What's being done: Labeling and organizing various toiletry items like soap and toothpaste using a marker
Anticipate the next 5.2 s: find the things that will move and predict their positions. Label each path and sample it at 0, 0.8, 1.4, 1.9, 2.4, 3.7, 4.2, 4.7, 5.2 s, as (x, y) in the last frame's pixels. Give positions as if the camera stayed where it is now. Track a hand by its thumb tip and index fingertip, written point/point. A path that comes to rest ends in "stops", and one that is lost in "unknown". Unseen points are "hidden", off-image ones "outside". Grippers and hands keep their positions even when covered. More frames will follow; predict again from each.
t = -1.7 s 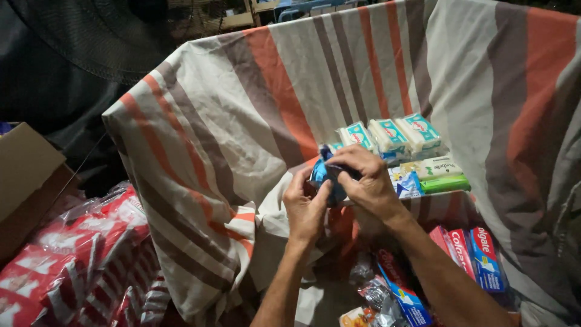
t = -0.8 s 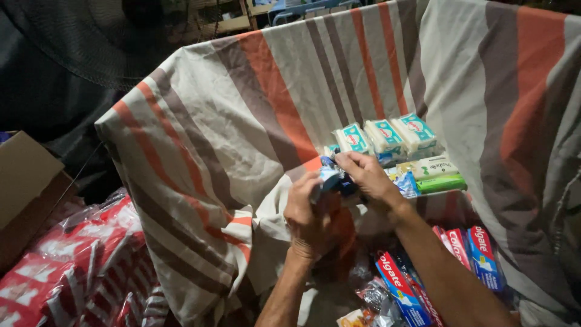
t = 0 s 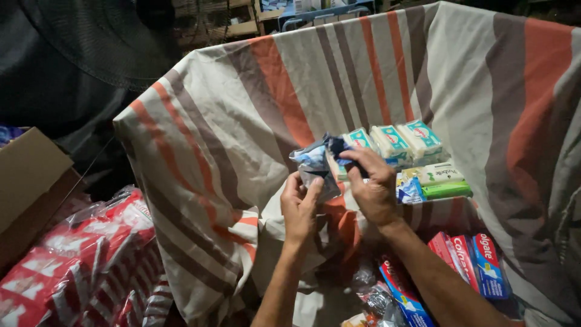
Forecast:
dark blue cloth: (339, 150) (337, 153) (319, 172) (318, 177) (415, 238) (449, 236) (442, 235) (437, 230) (365, 183)
blue and white soap packet: (313, 165) (322, 175) (306, 163) (301, 159) (362, 168) (389, 179) stops
cream and orange wrapped soap bar: (356, 322) (356, 322) (356, 322) (356, 322) (356, 322) (356, 322) outside (359, 305) (334, 195)
left hand: (318, 179)/(312, 171) (329, 189)/(321, 167) (303, 177)/(301, 163) (299, 174)/(295, 165) (349, 166)/(348, 160) (375, 242)/(375, 241) outside/(355, 323) (363, 313)/(353, 300) (325, 179)/(331, 181)
right hand: (350, 164)/(339, 155) (341, 172)/(329, 160) (326, 191)/(313, 182) (326, 196)/(318, 188) (420, 251)/(409, 239) (448, 243)/(444, 234) (443, 243)/(438, 235) (437, 243)/(437, 227) (375, 195)/(362, 174)

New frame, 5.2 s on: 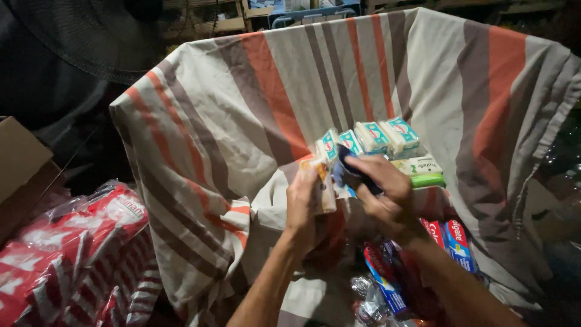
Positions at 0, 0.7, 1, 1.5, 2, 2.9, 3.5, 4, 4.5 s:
dark blue cloth: (349, 169) (317, 160) (330, 147) (334, 142) (320, 145) (312, 175) (316, 195) (318, 191) (320, 196)
cream and orange wrapped soap bar: (320, 183) (313, 168) (319, 172) (325, 173) (326, 178) (315, 162) (319, 170) stops
left hand: (312, 167)/(318, 170) (299, 148)/(323, 162) (305, 149)/(328, 158) (311, 154)/(329, 167) (315, 156)/(327, 177) (300, 152)/(320, 163) (314, 156)/(319, 150) stops
right hand: (358, 180)/(346, 160) (323, 173)/(311, 167) (337, 161)/(326, 153) (341, 160)/(327, 149) (328, 151)/(315, 148) (319, 187)/(304, 180) (318, 212)/(309, 203) (327, 207)/(312, 197) (316, 223)/(315, 205)

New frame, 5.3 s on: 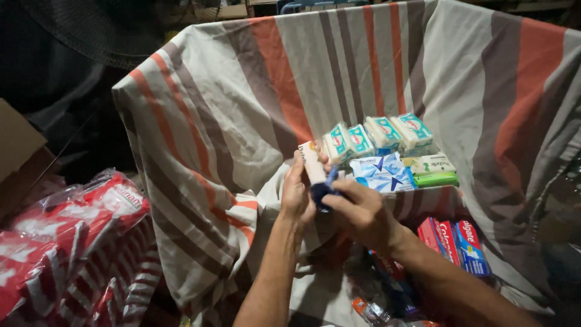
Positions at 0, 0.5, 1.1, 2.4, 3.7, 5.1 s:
dark blue cloth: (324, 191) (322, 191) (326, 151) (328, 144) (342, 151) (338, 166)
cream and orange wrapped soap bar: (313, 166) (308, 169) (316, 175) (324, 178) (334, 176) (321, 172)
left hand: (300, 147)/(320, 148) (295, 152)/(319, 149) (301, 147)/(321, 157) (309, 154)/(326, 165) (347, 179)/(344, 170) (318, 155)/(321, 161)
right hand: (330, 202)/(320, 201) (323, 202)/(319, 203) (331, 159)/(321, 153) (333, 153)/(323, 149) (351, 155)/(341, 150) (335, 171)/(331, 161)

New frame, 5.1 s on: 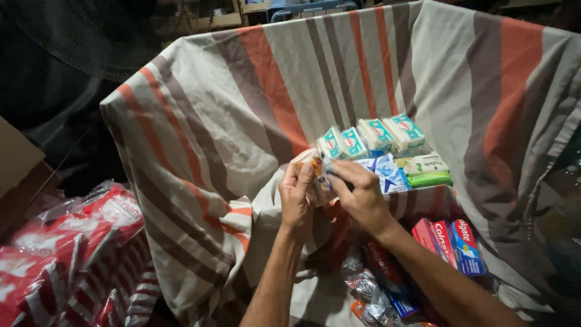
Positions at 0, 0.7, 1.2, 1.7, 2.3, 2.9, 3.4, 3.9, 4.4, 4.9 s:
dark blue cloth: (330, 170) (356, 139) (355, 157) (312, 169) (334, 165) (353, 162) (354, 169) (351, 163) (348, 157) (346, 152)
cream and orange wrapped soap bar: (313, 176) (324, 164) (320, 163) (322, 167) (325, 171) (324, 164) (323, 163) (321, 171) (319, 176) (336, 173)
left hand: (310, 160)/(313, 166) (332, 175)/(318, 156) (325, 173)/(310, 157) (329, 183)/(323, 166) (334, 184)/(324, 167) (330, 178)/(317, 164) (330, 180)/(316, 165) (334, 181)/(320, 164) (329, 190)/(322, 167) (339, 182)/(334, 168)
right hand: (328, 175)/(323, 165) (342, 142)/(344, 134) (347, 145)/(345, 161) (310, 184)/(309, 165) (336, 155)/(337, 145) (354, 138)/(348, 161) (349, 145)/(348, 169) (335, 152)/(340, 169) (324, 180)/(321, 171) (346, 145)/(342, 157)

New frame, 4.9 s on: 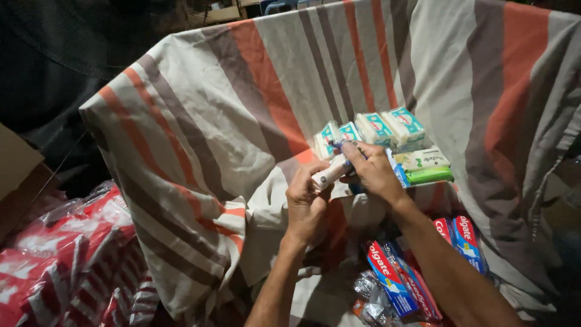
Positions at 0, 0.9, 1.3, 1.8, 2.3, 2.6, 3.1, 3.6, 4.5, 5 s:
dark blue cloth: (341, 150) (307, 162) (308, 171) (305, 169) (306, 171) (329, 157) (331, 158) (314, 181) (327, 170) (329, 171)
cream and orange wrapped soap bar: (330, 173) (311, 180) hidden hidden hidden (319, 174) (318, 174) (316, 173) (319, 179) (314, 179)
left hand: (333, 181)/(328, 167) (326, 186)/(315, 161) (325, 185)/(308, 156) (324, 183)/(310, 154) (328, 189)/(309, 158) (335, 188)/(312, 158) (334, 185)/(309, 156) (334, 189)/(315, 164) (323, 201)/(319, 164) (329, 188)/(316, 158)
right hand: (342, 143)/(337, 155) (311, 175)/(303, 162) (312, 181)/(305, 173) (317, 187)/(302, 174) (315, 188)/(298, 181) (332, 163)/(329, 156) (332, 163)/(328, 158) (323, 198)/(312, 193) (336, 187)/(328, 185) (331, 176)/(322, 168)

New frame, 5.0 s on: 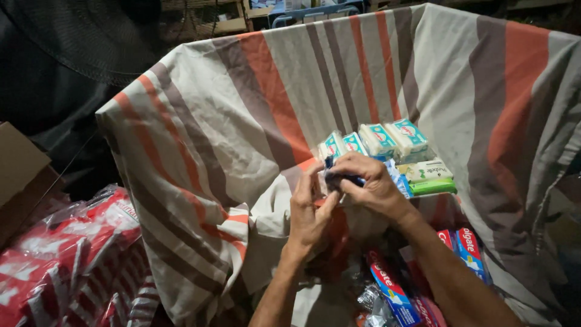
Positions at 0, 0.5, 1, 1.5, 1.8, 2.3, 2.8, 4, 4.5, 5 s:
dark blue cloth: (337, 177) (325, 173) (323, 174) (321, 175) (362, 156) (356, 172) (365, 160) (324, 175) (338, 170) (347, 170)
cream and orange wrapped soap bar: (321, 184) hidden hidden hidden (329, 173) (326, 171) (327, 175) (320, 188) (325, 186) (329, 183)
left hand: (336, 193)/(324, 164) (327, 195)/(327, 176) (324, 193)/(325, 175) (321, 196)/(322, 176) (327, 185)/(316, 168) (323, 180)/(310, 164) (328, 185)/(311, 167) (325, 203)/(323, 187) (325, 201)/(326, 176) (326, 194)/(325, 176)
right hand: (338, 182)/(329, 174) (332, 182)/(322, 175) (328, 182)/(318, 175) (326, 184)/(315, 176) (359, 152)/(357, 149) (353, 163)/(350, 163) (364, 144)/(360, 145) (327, 192)/(316, 184) (335, 172)/(331, 166) (346, 163)/(343, 161)

